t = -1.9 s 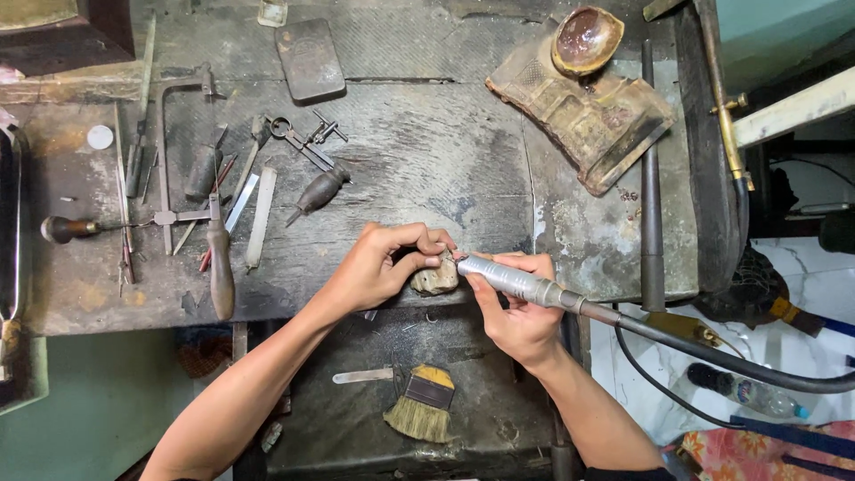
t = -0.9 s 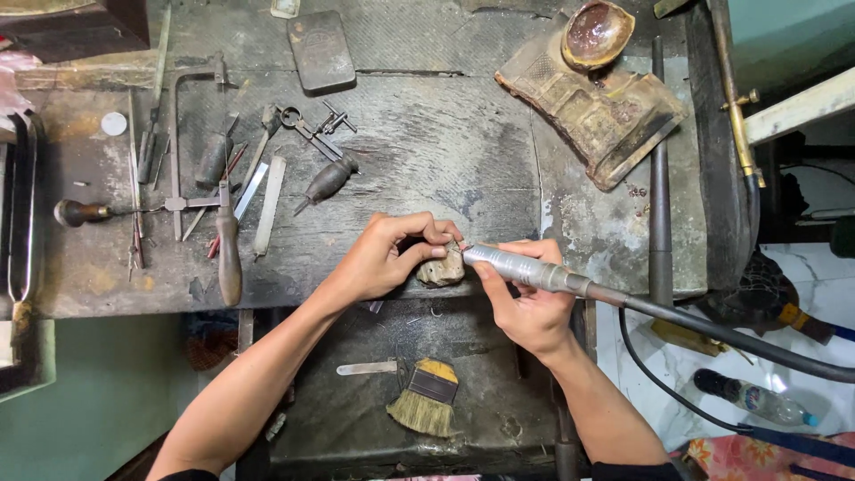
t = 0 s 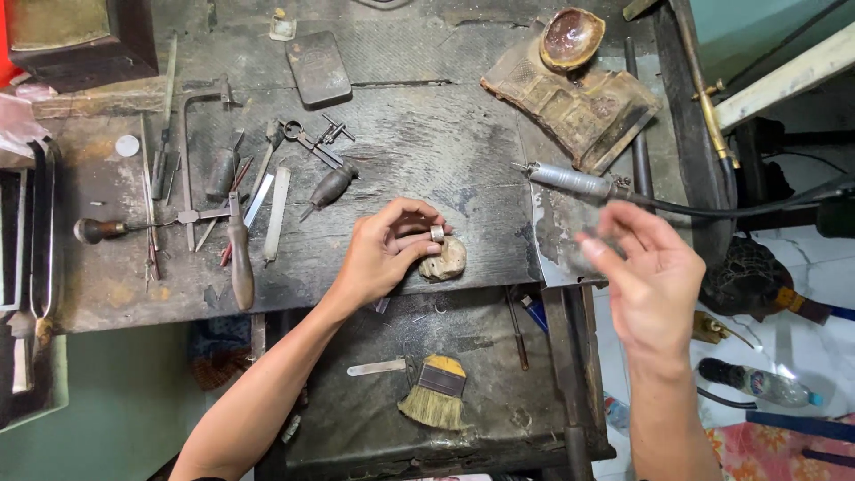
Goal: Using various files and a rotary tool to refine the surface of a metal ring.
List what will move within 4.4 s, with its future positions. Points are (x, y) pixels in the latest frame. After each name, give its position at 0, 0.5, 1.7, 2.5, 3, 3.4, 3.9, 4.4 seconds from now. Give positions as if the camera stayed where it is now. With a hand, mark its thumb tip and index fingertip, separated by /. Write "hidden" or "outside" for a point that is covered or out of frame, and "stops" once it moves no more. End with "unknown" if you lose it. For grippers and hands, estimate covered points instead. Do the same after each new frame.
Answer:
silver metal ring: (437, 234) (416, 256) (396, 284) (393, 290) (392, 298) (392, 299) (367, 277) (336, 260)
wide brush with yellow handle: (437, 391) (432, 397) (474, 220) (495, 224) (508, 238) (513, 239) (378, 217) (359, 237)
left hand: (435, 250)/(432, 220) (410, 274)/(405, 232) (391, 292)/(385, 258) (397, 298)/(401, 274) (404, 305)/(398, 292) (409, 308)/(392, 306) (373, 285)/(371, 282) (348, 268)/(337, 263)
right hand: (591, 254)/(613, 208) (451, 404)/(454, 359) (514, 213)/(477, 226) (536, 241)/(506, 216) (557, 247)/(509, 228) (543, 262)/(524, 228) (382, 248)/(365, 209) (409, 243)/(345, 195)

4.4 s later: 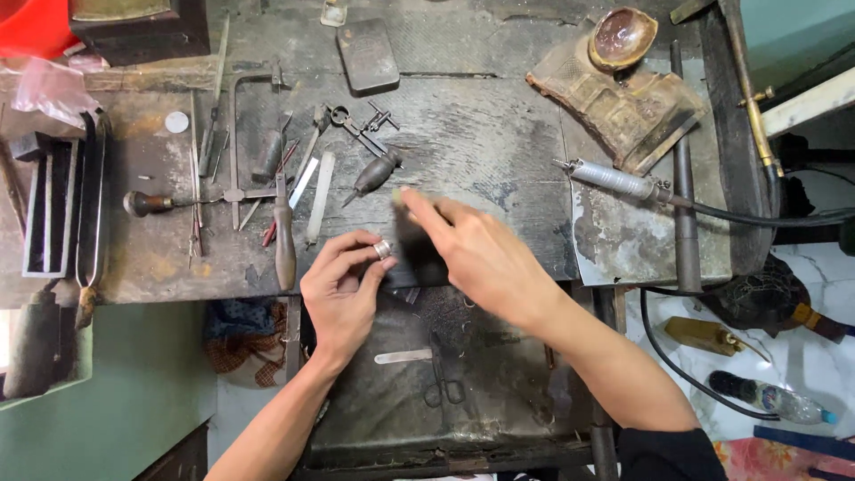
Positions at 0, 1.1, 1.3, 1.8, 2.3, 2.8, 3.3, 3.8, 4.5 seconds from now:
silver metal ring: (382, 250) (330, 233) (321, 225) (340, 198) (380, 252) (419, 274) (442, 289) stops
wide brush with yellow handle: (414, 227) (392, 260) (427, 210) (411, 250) (576, 235) (502, 302) (520, 284) (577, 226) (493, 145)
left hand: (392, 258)/(384, 253) (352, 235)/(334, 222) (360, 241)/(325, 214) (375, 222)/(341, 195) (389, 262)/(384, 257) (422, 291)/(400, 245) (442, 305)/(434, 261) (430, 289)/(440, 268) (445, 304)/(442, 301)
right hand: (459, 236)/(401, 185) (439, 254)/(391, 260) (472, 214)/(435, 206) (441, 273)/(429, 258) (597, 251)/(565, 213) (531, 336)/(508, 298) (537, 301)/(561, 268) (590, 218)/(626, 183) (544, 323)/(553, 327)

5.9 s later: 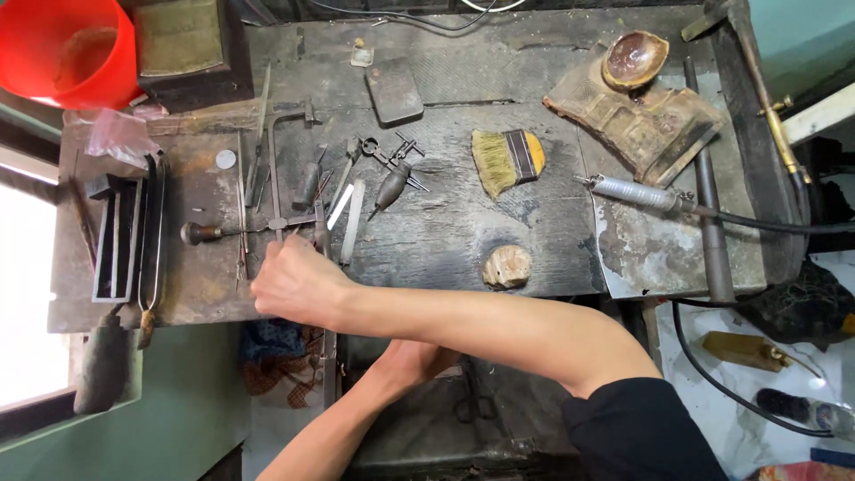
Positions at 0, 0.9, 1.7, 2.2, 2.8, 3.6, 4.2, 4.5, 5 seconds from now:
silver metal ring: hidden (497, 282) (529, 277) (523, 274) (525, 273) (527, 271) (525, 271) (525, 269) (503, 251)
red-handled needle file: (331, 204) (580, 344) (571, 331) (544, 288) (553, 306) (537, 264) (558, 324) (536, 262) (601, 294)
left hand: (478, 341)/(457, 340) (494, 294)/(501, 270) (524, 279)/(534, 271) (517, 276)/(515, 223) (520, 277)/(515, 220) (520, 274)/(514, 219) (519, 273)/(514, 220) (517, 270)/(512, 218) (500, 247)/(502, 252)
right hand: (278, 272)/(297, 284) (609, 388)/(618, 382) (573, 383)/(571, 358) (542, 327)/(539, 299) (544, 335)/(545, 309) (536, 299)/(537, 283) (549, 353)/(551, 331) (536, 297)/(539, 280) (599, 328)/(602, 297)

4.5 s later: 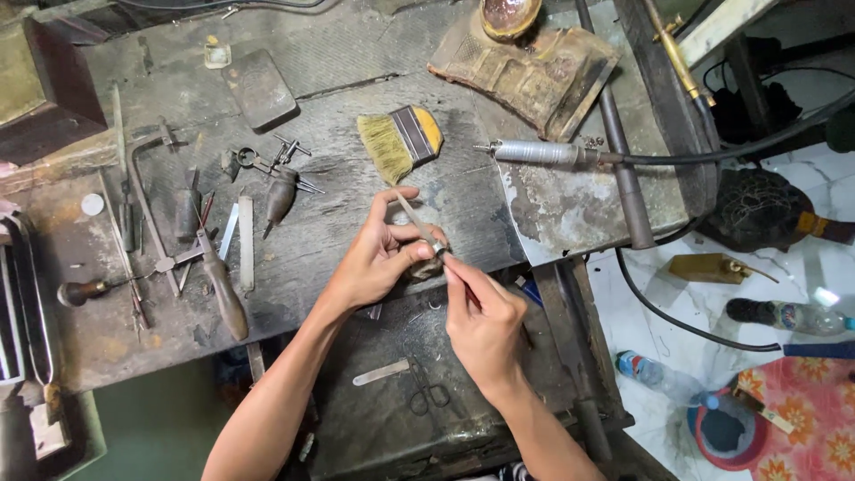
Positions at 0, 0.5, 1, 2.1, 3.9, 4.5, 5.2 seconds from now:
silver metal ring: (437, 247) (408, 234) (408, 233) (406, 237) (341, 263) stops
red-handled needle file: (433, 243) (506, 261) (462, 227) (461, 224) (431, 217) stops
left hand: (429, 251)/(414, 195) (405, 231)/(409, 235) (414, 241)/(412, 240) (413, 245)/(414, 241) (454, 411)/(471, 406) (227, 284)/(211, 258) (119, 239)/(108, 213)
right hand: (451, 276)/(449, 257) (521, 292)/(517, 260) (486, 252)/(475, 235) (493, 251)/(482, 239) (410, 404)/(390, 380) (459, 344)/(451, 319) (477, 325)/(472, 297)

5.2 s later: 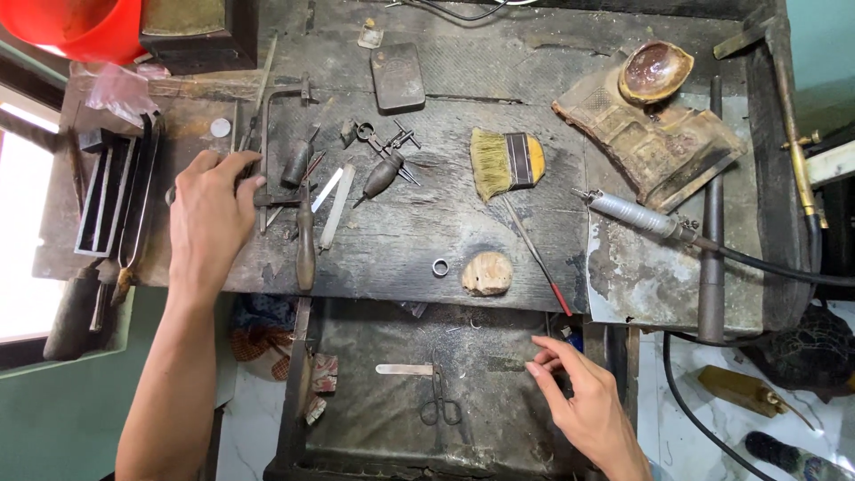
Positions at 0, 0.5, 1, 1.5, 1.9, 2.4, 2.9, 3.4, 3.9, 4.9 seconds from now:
graver with dark bulb handle: (382, 175) (382, 175) (382, 175) (382, 175) (365, 160) (359, 150) (368, 131) (361, 83) stops
flat gray sanding stick: (337, 207) (337, 207) (337, 207) (344, 171) hidden hidden hidden hidden (336, 202) (336, 202)
left hand: (254, 178)/(253, 153) (250, 158)/(258, 128) (318, 183)/(301, 151) (355, 197)/(351, 169) (363, 173)/(356, 155) (360, 175)/(346, 154) (369, 145)/(353, 142) (418, 181)/(409, 147) (436, 253)/(436, 233) (436, 249)/(440, 237)
right hand: (533, 372)/(535, 343) (539, 371)/(542, 344) (542, 368)/(544, 341) (542, 367)/(545, 342) (550, 372)/(554, 346) (542, 369)/(545, 345) (545, 374)/(550, 350) (477, 351)/(460, 344) (461, 337)/(460, 338) (533, 271)/(525, 276)

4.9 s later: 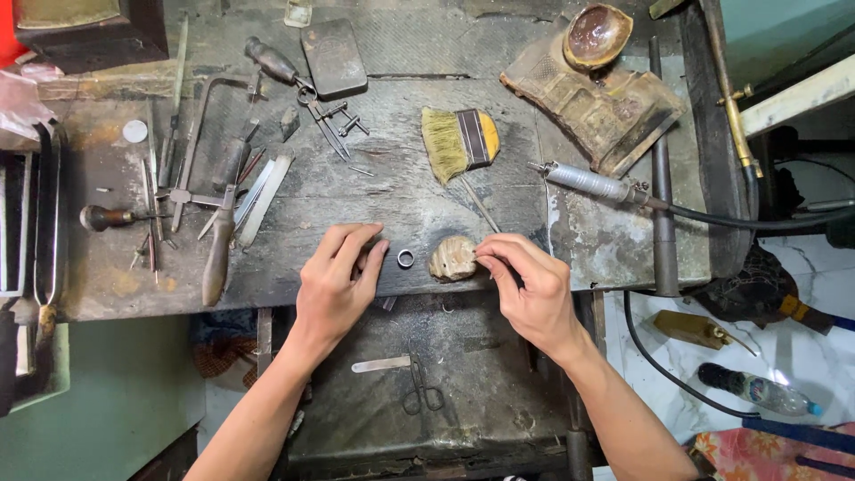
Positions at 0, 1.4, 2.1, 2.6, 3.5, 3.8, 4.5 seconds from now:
thin dark metal file: hidden hidden hidden hidden (524, 317) (506, 347) (515, 303)
left hand: (382, 239)/(383, 226) (385, 240)/(386, 226) (388, 241)/(387, 222) (457, 274)/(459, 260) (477, 274)/(477, 264) stops
right hand: (483, 250)/(476, 255) (476, 253)/(466, 260) (476, 255)/(462, 259) (477, 257)/(472, 259) (529, 362)/(531, 332) (526, 386)/(523, 362) (549, 332)/(545, 312)

